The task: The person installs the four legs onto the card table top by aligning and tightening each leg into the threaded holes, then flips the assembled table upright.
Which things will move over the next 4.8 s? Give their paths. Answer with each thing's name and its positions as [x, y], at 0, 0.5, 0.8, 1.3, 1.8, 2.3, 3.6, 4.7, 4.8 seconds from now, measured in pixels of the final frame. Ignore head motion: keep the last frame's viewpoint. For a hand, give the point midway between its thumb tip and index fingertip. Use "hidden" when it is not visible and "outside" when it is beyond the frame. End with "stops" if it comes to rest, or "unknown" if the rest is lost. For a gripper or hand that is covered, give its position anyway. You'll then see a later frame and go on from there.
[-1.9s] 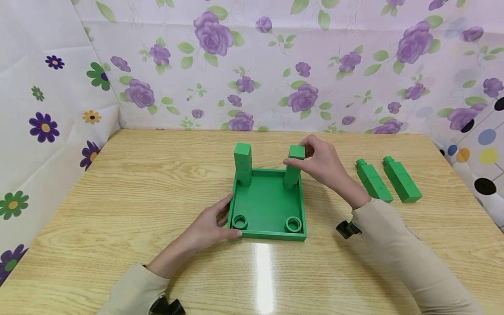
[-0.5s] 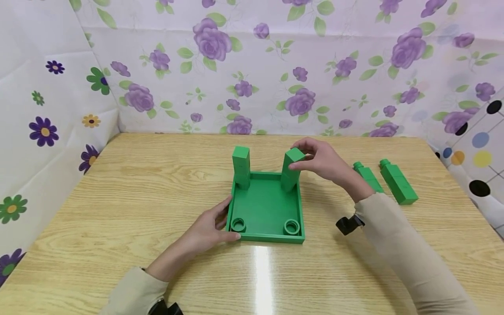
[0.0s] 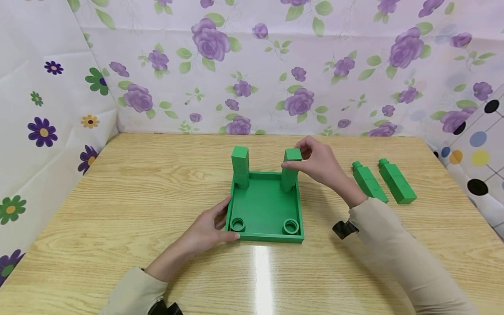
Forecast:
green table leg: [369, 183] [369, 183] [369, 183] [369, 183] [369, 183] [369, 183] [363, 181] [343, 159] [338, 157]
right hand: [286, 159] [285, 159] [285, 158] [285, 157] [296, 164] [344, 174] [366, 193] [358, 170] [354, 168]

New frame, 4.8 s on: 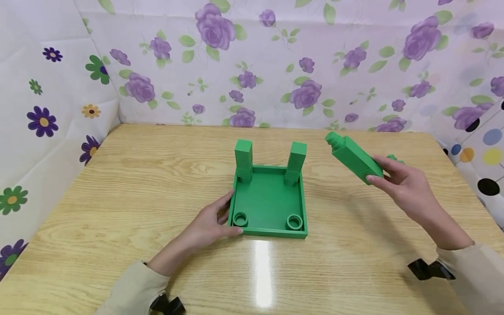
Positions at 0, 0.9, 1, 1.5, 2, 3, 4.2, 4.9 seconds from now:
green table leg: [355, 158] [311, 159] [305, 159] [293, 168] [266, 185] [241, 205] stops
right hand: [361, 166] [325, 163] [320, 161] [296, 156] [262, 168] [234, 193] [230, 196] [232, 199]

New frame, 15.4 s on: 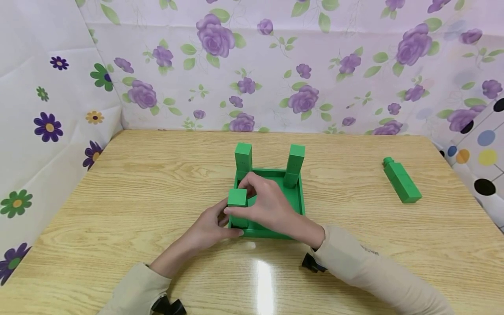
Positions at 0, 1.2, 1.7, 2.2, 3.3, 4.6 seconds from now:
right hand: [230, 203] [233, 198] [231, 199] [235, 199] [386, 168] [399, 186]

